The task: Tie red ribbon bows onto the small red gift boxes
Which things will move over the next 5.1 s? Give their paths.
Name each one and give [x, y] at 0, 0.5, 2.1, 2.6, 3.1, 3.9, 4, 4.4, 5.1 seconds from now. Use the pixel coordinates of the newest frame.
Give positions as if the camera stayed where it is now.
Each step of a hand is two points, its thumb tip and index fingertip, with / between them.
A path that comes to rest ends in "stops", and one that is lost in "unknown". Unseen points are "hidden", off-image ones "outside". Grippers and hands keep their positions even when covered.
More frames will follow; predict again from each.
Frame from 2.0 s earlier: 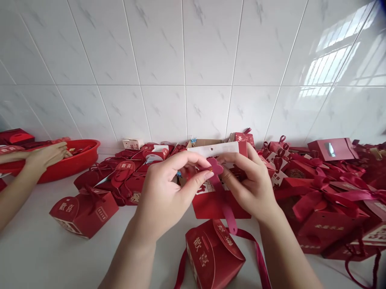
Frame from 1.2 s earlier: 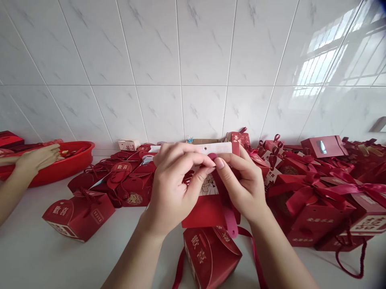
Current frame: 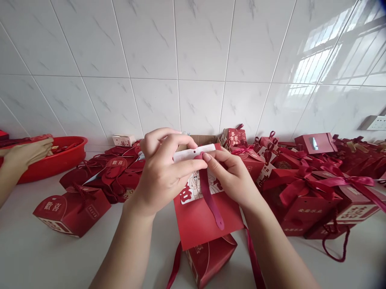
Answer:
red and white paper gift bag: [204, 201] [205, 204] [211, 179] [210, 173] [209, 175] [202, 178] [203, 178] [213, 177] [220, 178]
dark red handle strap: [209, 197] [210, 194] [255, 207] [247, 231] [255, 225] [259, 168] [250, 162] [242, 153] [242, 165]
left hand: [197, 158]/[208, 166] [196, 159]/[205, 169] [196, 165]/[205, 167] [220, 178]/[220, 180] [214, 169]/[213, 169] [201, 160]/[188, 155] [204, 162]/[193, 154] [202, 162]/[198, 162] [217, 186]/[216, 183]
right hand: [205, 156]/[194, 165] [202, 157]/[201, 171] unknown

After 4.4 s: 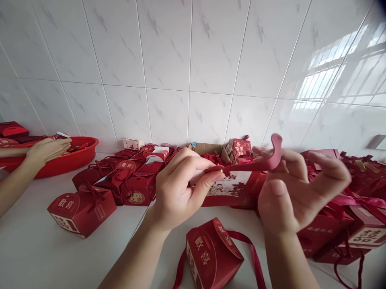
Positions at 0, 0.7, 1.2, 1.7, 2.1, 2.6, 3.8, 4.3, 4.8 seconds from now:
red and white paper gift bag: [230, 186] [238, 188] [239, 191] [237, 194] [239, 192] [242, 196] [252, 189] [245, 185] [237, 177]
dark red handle strap: [259, 165] [259, 177] [288, 214] [287, 213] [286, 212] [284, 213] [303, 238] [284, 215] [280, 204]
left hand: [220, 171]/[217, 171] [233, 195]/[233, 192] [233, 202]/[236, 207] [230, 202]/[237, 217] [230, 201]/[237, 216] [225, 200]/[238, 206] [249, 205]/[257, 194] [230, 195]/[245, 201] [226, 189]/[239, 198]
right hand: [265, 184]/[306, 161] [274, 194]/[266, 181] [272, 200]/[270, 179] [268, 202]/[258, 188] [264, 202]/[260, 179] [265, 202]/[256, 182] [291, 230]/[274, 203] [247, 220]/[245, 175] [234, 205]/[239, 190]

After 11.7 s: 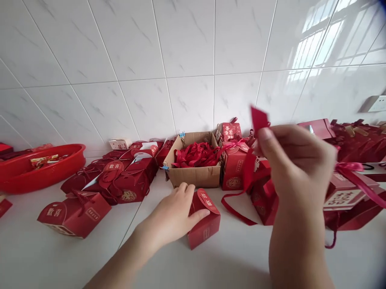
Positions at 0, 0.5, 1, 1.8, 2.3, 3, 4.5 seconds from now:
small red gift box: [203, 218] [188, 219] [186, 220] [185, 221] [185, 222] [180, 221] [184, 220]
red satin ribbon: [249, 170] [223, 219] [217, 221] [215, 224] [215, 225] [204, 223] [204, 220]
left hand: [206, 207]/[197, 198] [185, 200]/[193, 193] [183, 198]/[192, 197] [182, 205]/[191, 202] [184, 202]/[186, 206] [172, 192]/[174, 194] [168, 193]/[167, 186]
right hand: [260, 135]/[259, 142] [204, 196]/[216, 199] [201, 198]/[212, 205] [197, 203]/[208, 209] [198, 205]/[208, 209] [177, 189]/[183, 194] [184, 191]/[188, 195]

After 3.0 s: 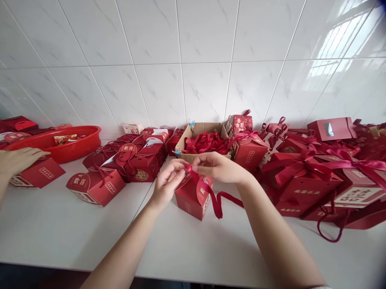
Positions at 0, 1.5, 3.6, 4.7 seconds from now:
red satin ribbon: [215, 201] [212, 201] [183, 174] [191, 174]
left hand: [184, 172]/[186, 174] [180, 173]/[179, 167] [112, 109]/[115, 129] [169, 122]/[164, 106]
right hand: [191, 168]/[196, 173] [194, 174]/[197, 177] [228, 174]/[229, 170] [235, 127]/[236, 135]

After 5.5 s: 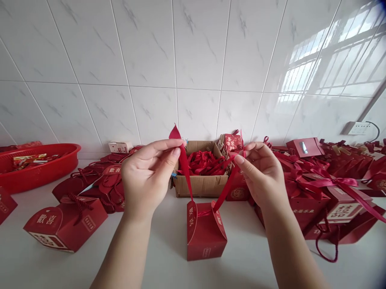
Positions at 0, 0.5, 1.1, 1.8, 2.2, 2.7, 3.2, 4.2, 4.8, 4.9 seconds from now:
small red gift box: [205, 231] [206, 232] [213, 237] [208, 237] [208, 236] [215, 234] [211, 233] stops
red satin ribbon: [204, 213] [205, 213] [214, 219] [208, 218] [208, 218] [213, 216] [210, 215] stops
left hand: [183, 151]/[182, 142] [184, 151]/[182, 142] [187, 153]/[185, 141] [185, 155]/[186, 141] [185, 157]/[189, 144] [185, 156]/[188, 144] [185, 155]/[187, 142] [190, 155]/[189, 142] [190, 154]/[192, 137] [189, 153]/[191, 136]
right hand: [239, 157]/[247, 152] [247, 152]/[248, 153] [256, 152]/[261, 152] [251, 154]/[257, 152] [254, 151]/[258, 151] [257, 149]/[260, 149] [255, 150]/[260, 150] stops

